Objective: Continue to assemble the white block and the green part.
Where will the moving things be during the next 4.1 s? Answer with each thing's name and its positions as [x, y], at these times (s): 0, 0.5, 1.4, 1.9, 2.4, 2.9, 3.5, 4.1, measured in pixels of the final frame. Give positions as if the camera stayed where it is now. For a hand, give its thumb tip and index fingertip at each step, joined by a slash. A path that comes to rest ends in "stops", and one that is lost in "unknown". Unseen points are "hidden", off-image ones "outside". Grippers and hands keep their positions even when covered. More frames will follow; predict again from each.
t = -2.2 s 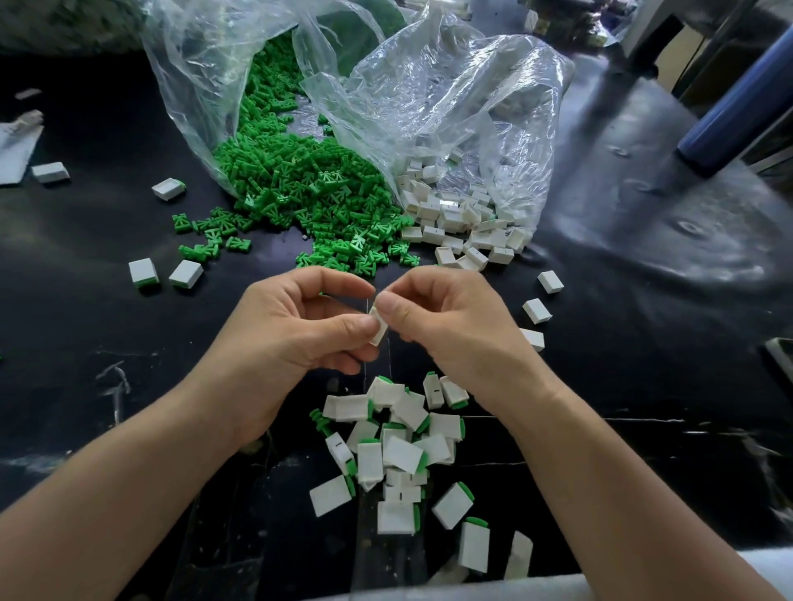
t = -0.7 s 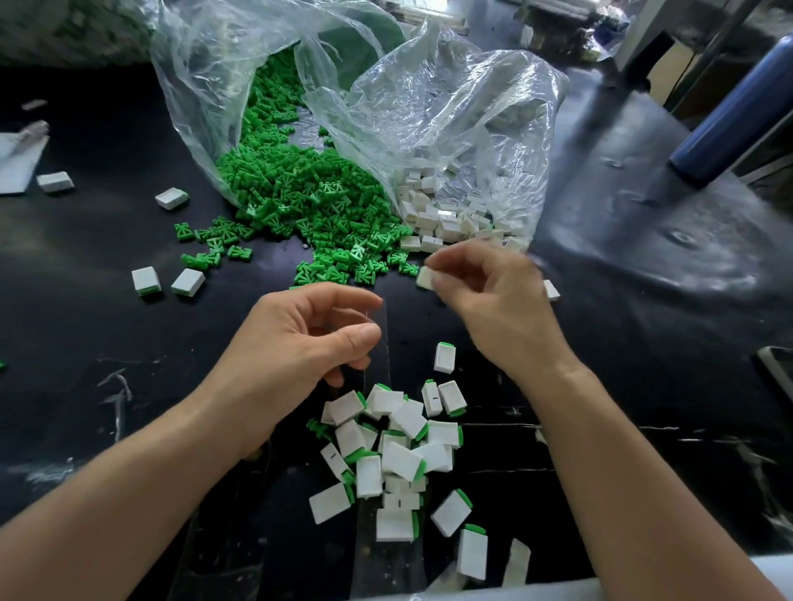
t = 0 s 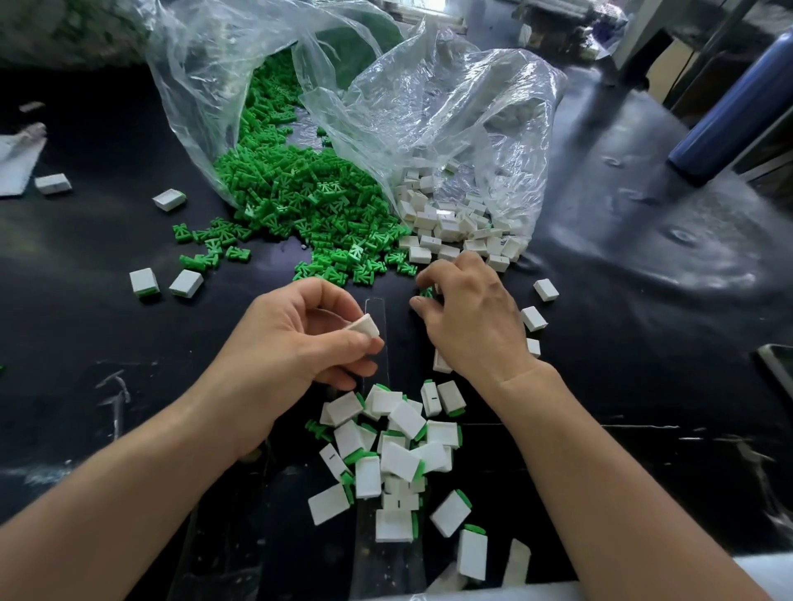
white block: [363, 328] [366, 323] [362, 322] [359, 315] [358, 322] [352, 342] [354, 332] [365, 313]
green plastic clip: [428, 292] [417, 291] [374, 321] [369, 310] [368, 319] [366, 342] [371, 327] [377, 309]
left hand: [375, 342]/[364, 324] [381, 333]/[377, 324] [371, 327]/[372, 320] [370, 322]/[370, 316] [371, 333]/[368, 324] [365, 351]/[370, 344] [377, 343]/[371, 339] [375, 329]/[389, 313]
right hand: [409, 289]/[416, 269] [407, 258]/[411, 286] [370, 299]/[363, 314] [368, 286]/[377, 328] [369, 316]/[392, 343] [367, 335]/[390, 346] [361, 326]/[379, 342] [381, 273]/[344, 349]

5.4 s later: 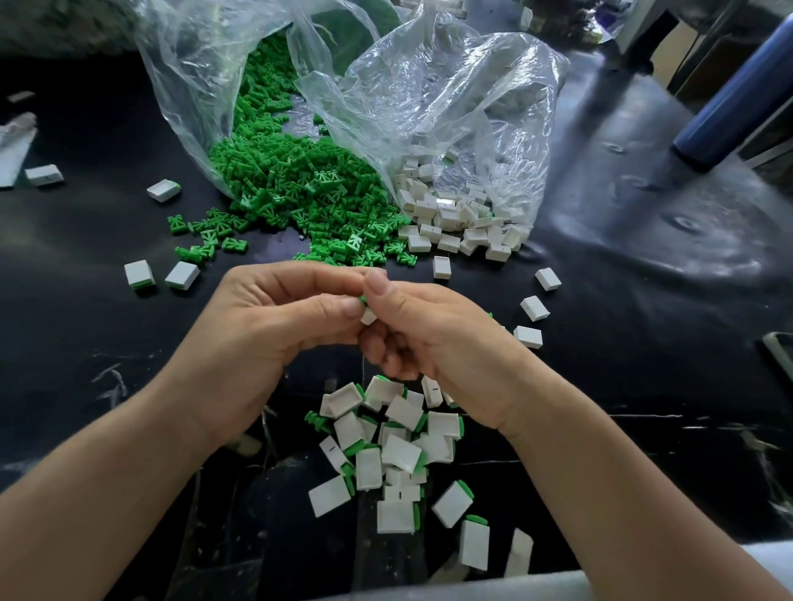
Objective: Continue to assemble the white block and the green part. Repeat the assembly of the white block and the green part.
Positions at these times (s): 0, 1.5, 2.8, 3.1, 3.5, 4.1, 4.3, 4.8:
white block: [368, 316] [360, 320] [334, 378] stops
green plastic clip: [364, 300] [360, 299] [346, 370] stops
white block: [441, 266] [441, 266] [378, 284] [348, 305] [351, 306] [350, 301] [339, 299] [353, 299]
green plastic clip: hidden hidden hidden hidden hidden [415, 281] [404, 282] [374, 291]
left hand: [361, 313]/[388, 294] [370, 318]/[383, 306] [367, 297]/[371, 285] [361, 306]/[358, 292] [359, 314]/[363, 295] [356, 311]/[374, 281] [352, 307]/[353, 289] [364, 309]/[370, 295]
right hand: [353, 275]/[352, 335] [362, 266]/[355, 349] [366, 293]/[376, 264] [344, 322]/[347, 277] [390, 276]/[405, 244] [409, 280]/[398, 267] [396, 281]/[406, 271] [375, 292]/[373, 288]

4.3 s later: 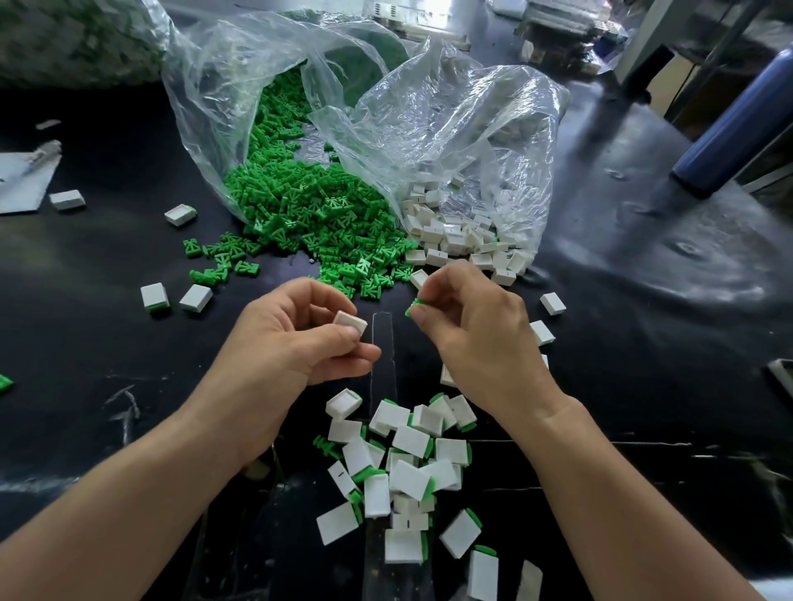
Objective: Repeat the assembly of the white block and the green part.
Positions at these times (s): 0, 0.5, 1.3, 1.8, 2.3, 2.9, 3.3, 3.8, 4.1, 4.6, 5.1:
white block: [349, 325] [364, 325] [366, 338] [373, 324] [381, 329] [380, 336] [380, 343] [382, 344] [379, 346] hidden hidden
green plastic clip: [413, 307] [383, 317] [375, 332] [379, 320] [387, 324] [378, 324] [380, 331] hidden hidden hidden hidden
left hand: [361, 331]/[363, 314] [374, 335]/[380, 320] [379, 347]/[387, 346] [382, 343]/[396, 331] [393, 345]/[409, 330] [376, 334]/[406, 323] [392, 370]/[409, 326] [403, 375]/[419, 316] [397, 372]/[411, 322] [377, 341]/[404, 332] [371, 343]/[399, 331]
right hand: [404, 306]/[414, 296] [384, 317]/[384, 314] [373, 330]/[391, 358] [373, 304]/[388, 345] [389, 290]/[359, 367] [387, 289]/[374, 363] [373, 292]/[365, 366] [384, 302]/[362, 363] [376, 305]/[363, 368] [357, 311]/[363, 362] [353, 313]/[336, 348]

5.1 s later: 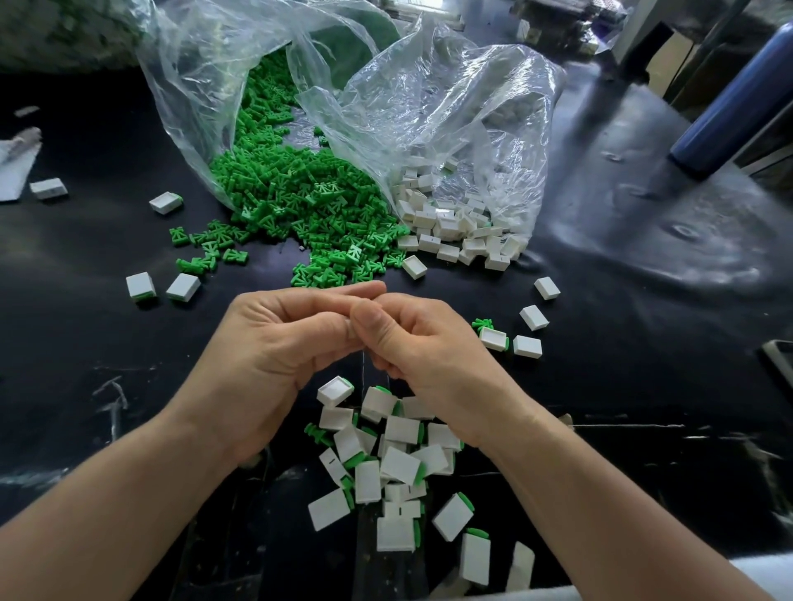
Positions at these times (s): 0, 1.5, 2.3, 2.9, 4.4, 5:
white block: hidden hidden [413, 306] [421, 293] [352, 313] [359, 308]
green plastic clip: hidden hidden hidden hidden [406, 273] [374, 305]
handful of green clips: [325, 270] [321, 287] [344, 309] [339, 301] stops
handful of white blocks: [461, 250] [463, 246] [437, 284] [436, 268] stops
left hand: [359, 329]/[388, 316] [331, 296]/[325, 236] [329, 324]/[351, 287] [326, 289]/[339, 257] [377, 339]/[379, 308] [378, 323]/[388, 305]
right hand: [342, 299]/[326, 335] [440, 253]/[428, 220] [419, 296]/[410, 283] [409, 288]/[406, 268] [393, 283]/[387, 269] [375, 300]/[379, 299]

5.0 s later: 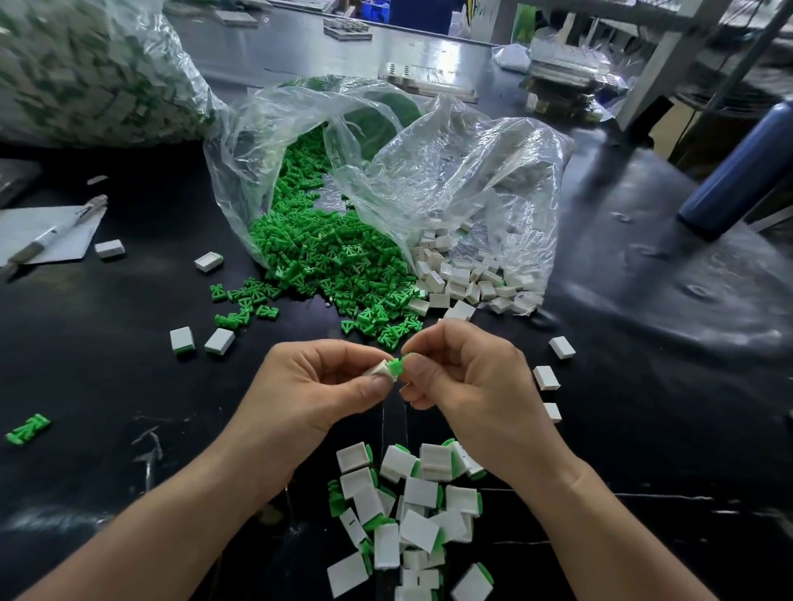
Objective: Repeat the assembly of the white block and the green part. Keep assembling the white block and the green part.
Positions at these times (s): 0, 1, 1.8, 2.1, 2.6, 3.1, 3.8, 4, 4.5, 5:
white block: [382, 371] [378, 396] [373, 386] [373, 369] [375, 420] [377, 390] [379, 370] [388, 380] stops
green plastic clip: [395, 367] [389, 397] [384, 385] [385, 366] [387, 419] [387, 387] [395, 366] [402, 374] stops
left hand: [399, 386]/[409, 368] [393, 414]/[393, 415] [396, 402]/[391, 407] [393, 387]/[397, 383] [390, 428]/[375, 439] [394, 405]/[387, 410] [393, 394]/[401, 385] [405, 402]/[408, 396] [403, 395]/[415, 383] [402, 397]/[417, 379]
right hand: [396, 361]/[400, 362] [388, 387]/[407, 407] [386, 388]/[394, 404] [383, 356]/[394, 399] [379, 411]/[413, 427] [387, 374]/[401, 397] [420, 320]/[395, 396] [409, 323]/[358, 412] [396, 338]/[356, 416] [396, 343]/[336, 406]

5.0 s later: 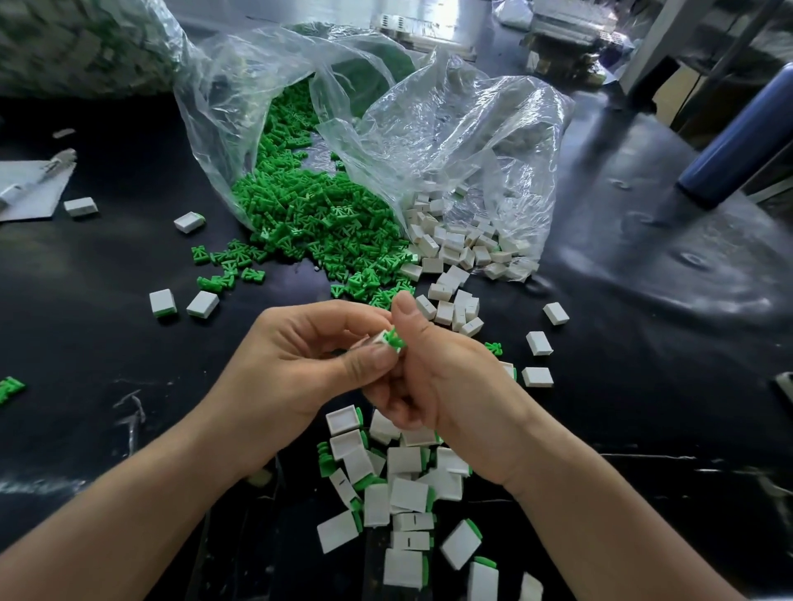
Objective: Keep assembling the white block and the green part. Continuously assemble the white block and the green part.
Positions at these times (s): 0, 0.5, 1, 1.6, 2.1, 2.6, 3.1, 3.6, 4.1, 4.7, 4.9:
white block: [380, 340] [379, 345] [380, 342] [384, 339] [382, 337] [388, 357] [383, 352] [378, 348] [374, 344] [417, 514] [417, 514]
green plastic clip: [393, 338] [390, 344] [391, 341] [394, 336] [387, 333] [386, 342] [384, 337] [382, 333] [380, 328] [433, 530] [433, 530]
left hand: [394, 357]/[410, 341] [398, 364]/[415, 355] [403, 364]/[412, 356] [395, 359]/[420, 335] [394, 356]/[419, 342] [392, 353]/[425, 346] [382, 358]/[406, 349] [376, 358]/[401, 354] [387, 346]/[398, 326] [396, 353]/[409, 340] [384, 346]/[398, 352]
right hand: [387, 301]/[325, 368] [388, 302]/[362, 379] [390, 300]/[346, 367] [397, 294]/[307, 333] [383, 297]/[310, 333] [389, 314]/[343, 392] [373, 320]/[351, 384] [359, 322]/[347, 381] [401, 289]/[389, 358] [430, 302]/[428, 269] [430, 312]/[405, 282]

